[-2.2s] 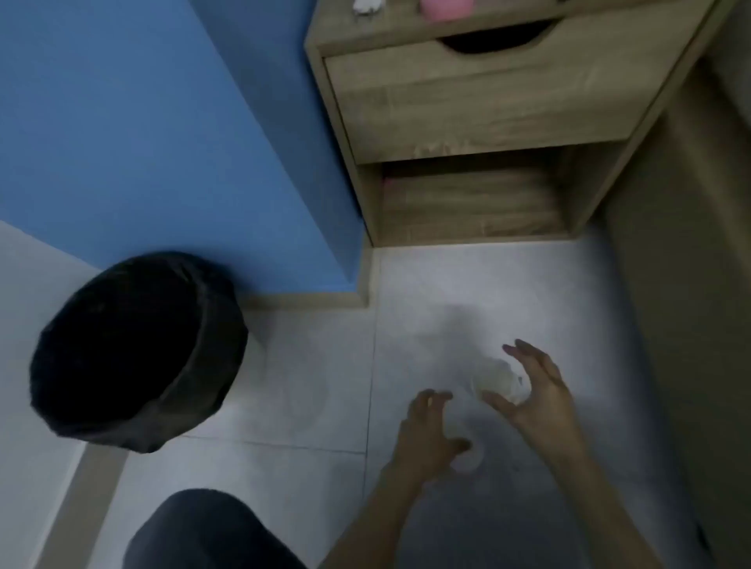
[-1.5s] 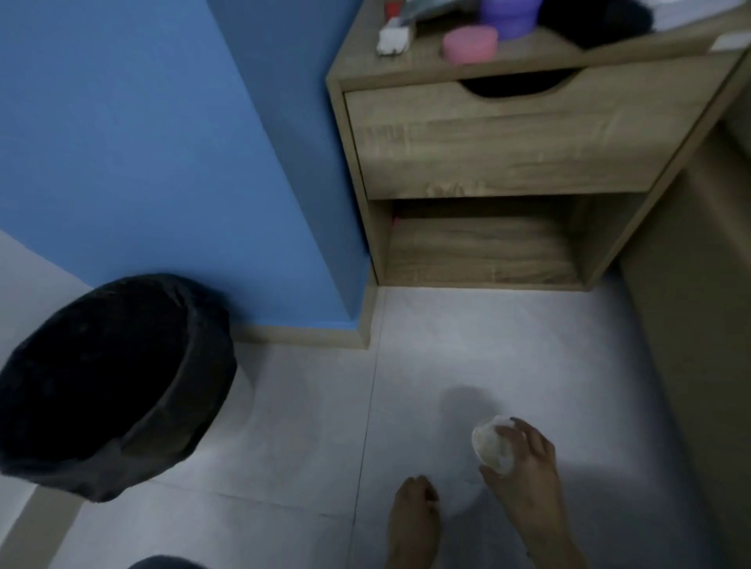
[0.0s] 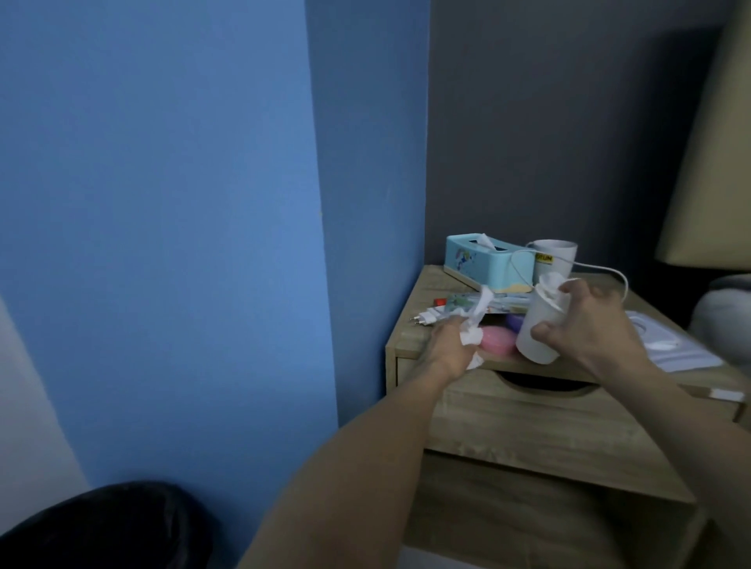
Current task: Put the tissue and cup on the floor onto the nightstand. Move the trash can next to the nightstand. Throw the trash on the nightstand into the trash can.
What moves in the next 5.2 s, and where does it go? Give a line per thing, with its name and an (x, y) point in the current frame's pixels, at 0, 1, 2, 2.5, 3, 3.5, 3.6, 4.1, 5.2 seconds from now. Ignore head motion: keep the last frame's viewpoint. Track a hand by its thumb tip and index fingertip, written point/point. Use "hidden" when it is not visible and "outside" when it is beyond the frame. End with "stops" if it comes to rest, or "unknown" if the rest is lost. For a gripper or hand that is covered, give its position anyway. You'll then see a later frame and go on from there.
white paper cup: (543, 323) (566, 309) stops
trash can with black liner: (111, 534) (111, 534) (111, 534) (111, 534) outside outside outside outside outside
wooden nightstand drawer: (552, 428) (552, 428) (552, 428) (552, 428) (552, 428) (552, 428) (552, 428) (552, 428) (582, 439)
left hand: (475, 343)/(471, 324) (457, 377)/(469, 351) outside outside outside outside outside outside (573, 376)/(537, 386)
right hand: (539, 326)/(569, 286) (490, 333)/(485, 299) (113, 345)/(141, 354) outside outside outside outside outside (630, 354)/(577, 339)

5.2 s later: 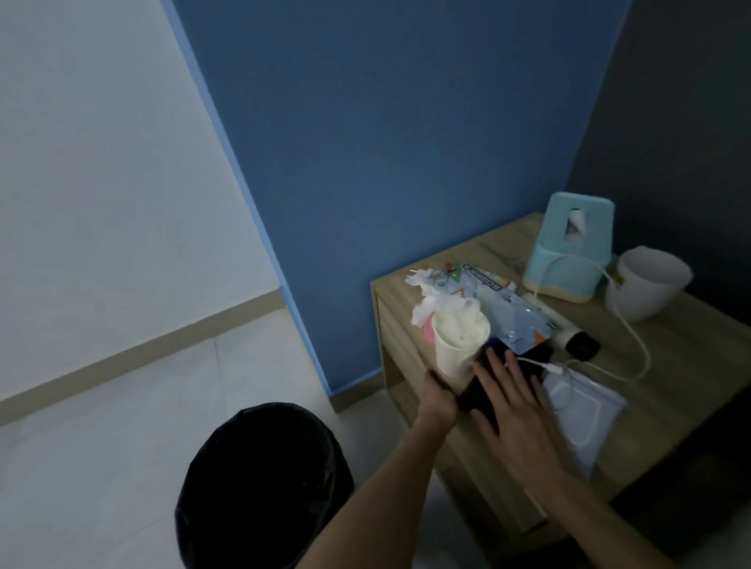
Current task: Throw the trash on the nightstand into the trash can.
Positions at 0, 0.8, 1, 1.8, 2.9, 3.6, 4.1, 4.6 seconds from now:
white paper cup: (459, 340) (459, 340) (459, 340) (459, 340) (444, 296) (301, 350) (318, 338) (347, 340)
wooden nightstand drawer: (452, 428) (440, 425) (428, 429) (427, 418) (416, 399) stops
left hand: (460, 388)/(446, 375) (464, 389)/(412, 359) (442, 408)/(394, 365) (422, 360)/(404, 372) (443, 302)/(424, 280) (271, 360)/(262, 358) (280, 345)/(279, 344) (319, 338)/(314, 337)
right hand: (478, 406)/(479, 367) (462, 399)/(483, 358) (462, 397)/(483, 359) (461, 401)/(484, 372) (422, 327)/(428, 274) (265, 406)/(280, 324) (297, 342)/(332, 291) (409, 324)/(419, 291)

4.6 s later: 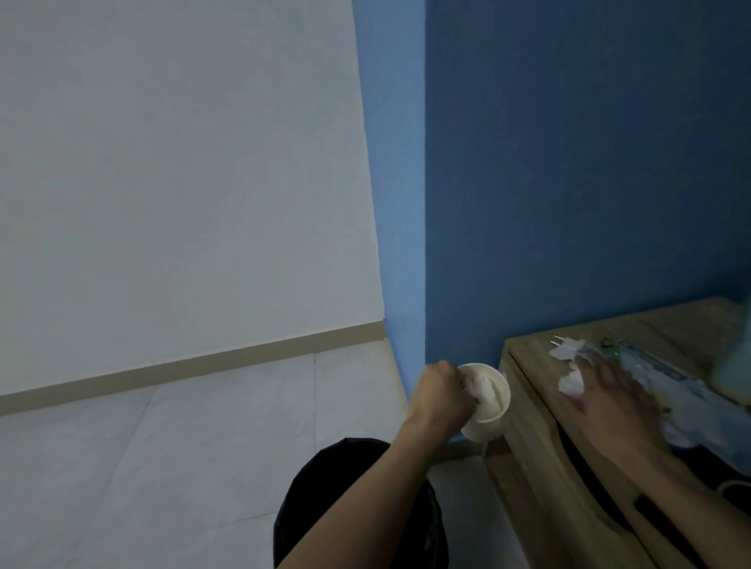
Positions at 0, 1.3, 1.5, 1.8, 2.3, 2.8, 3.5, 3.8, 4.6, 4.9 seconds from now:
white paper cup: (486, 400) (382, 448) (346, 516) (346, 561) (352, 563) (352, 563) (352, 563) (352, 563) hidden hidden
crumpled white tissue: (573, 382) (407, 398) (367, 469) (380, 527) stops
trash can with black liner: (352, 499) (352, 499) (352, 499) (352, 499) (352, 499) (352, 499) (352, 499) (352, 499) (360, 535) (346, 496)
printed blister packaging: (686, 399) (686, 399) (686, 399) (686, 399) (686, 399) (652, 374) (478, 381) (364, 491) (350, 563) (350, 563)
left hand: (466, 392)/(457, 389) (353, 456)/(351, 457) (321, 526)/(321, 525) (330, 567)/(329, 568) (427, 429)/(434, 442) (607, 450)/(565, 407) (464, 449)/(450, 417) (340, 534)/(341, 512) outside/(313, 560) (300, 538)/(307, 513)
right hand: (564, 401)/(580, 366) (421, 457)/(423, 430) (374, 538)/(381, 492) outside/(372, 532) (480, 411)/(467, 390) (640, 404)/(684, 388) (474, 425)/(507, 382) (365, 532)/(401, 485) (391, 540)/(420, 520) (370, 515)/(392, 482)

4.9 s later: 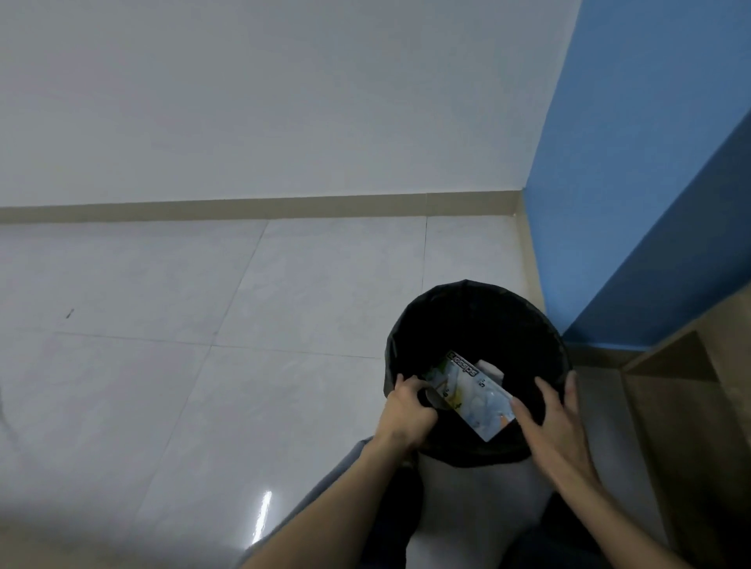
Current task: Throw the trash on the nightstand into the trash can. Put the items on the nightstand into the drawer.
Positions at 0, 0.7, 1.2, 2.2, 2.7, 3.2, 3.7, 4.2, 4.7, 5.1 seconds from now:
trash can with black liner: (478, 371) (471, 262) (466, 237) stops
wooden nightstand drawer: (730, 364) hidden hidden outside outside outside (731, 410) stops
left hand: (427, 397)/(432, 375) (467, 302)/(456, 279) (470, 291)/(467, 248) outside outside outside/(702, 365) outside outside outside (737, 385)/(703, 343)
right hand: (508, 398)/(536, 372) (482, 305)/(500, 274) (485, 268)/(498, 240) outside outside outside outside outside outside outside

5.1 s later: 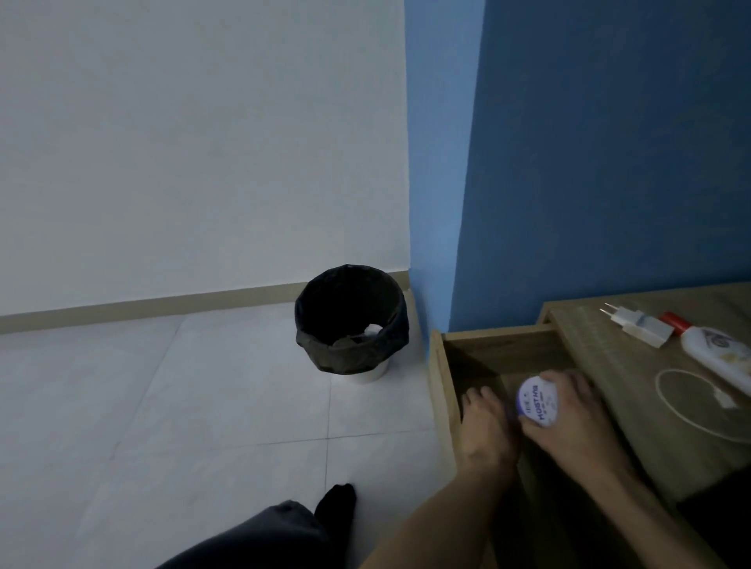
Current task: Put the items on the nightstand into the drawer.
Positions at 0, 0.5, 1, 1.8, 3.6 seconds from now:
purple jar with white label: (537, 401) (499, 396) (494, 389) stops
white charger plug: (642, 326) (642, 326) (642, 326) (653, 331) (483, 440)
white bottle with red cap: (718, 353) (718, 353) (718, 353) (708, 351) (514, 453)
black phone: (722, 516) (722, 516) (722, 516) (722, 516) outside
left hand: (507, 422)/(490, 392) (473, 383)/(488, 393) (483, 383)/(458, 354) (635, 329)/(631, 308) (642, 419)/(641, 386)
right hand: (520, 427)/(541, 375) (488, 408)/(496, 373) (505, 395)/(504, 359) (690, 370)/(737, 349) (687, 446)/(705, 415)

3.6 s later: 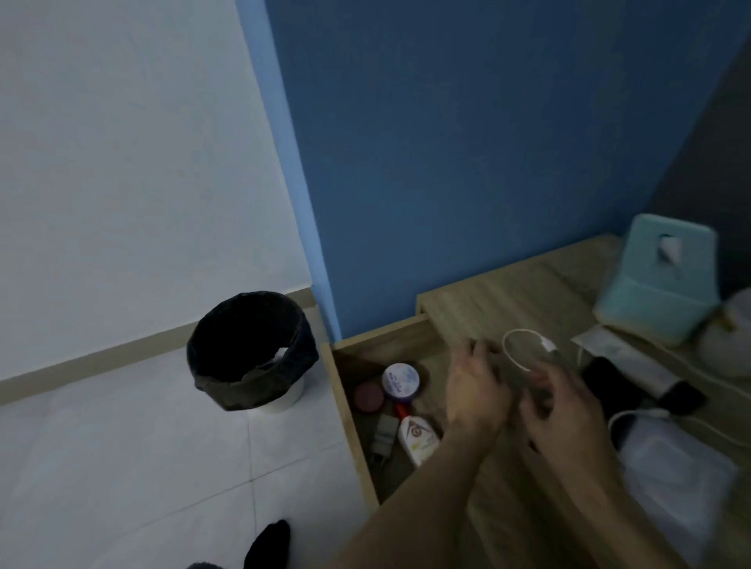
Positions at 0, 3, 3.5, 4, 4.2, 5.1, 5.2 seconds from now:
black phone: (598, 397) (407, 491) stops
pack of wet wipes: (678, 481) (678, 481) (696, 507) (740, 541) (730, 542) (423, 531) (476, 542)
left hand: (496, 379)/(492, 352) (455, 384)/(440, 376) (655, 498)/(619, 446) (646, 470)/(607, 428) (574, 425)/(587, 432) (376, 433)/(394, 428) (396, 437)/(407, 432)
right hand: (525, 392)/(533, 363) (497, 429)/(483, 395) (698, 520)/(717, 532) (709, 532)/(716, 552) (662, 520)/(677, 541) (439, 509)/(452, 464) (480, 479)/(455, 441)

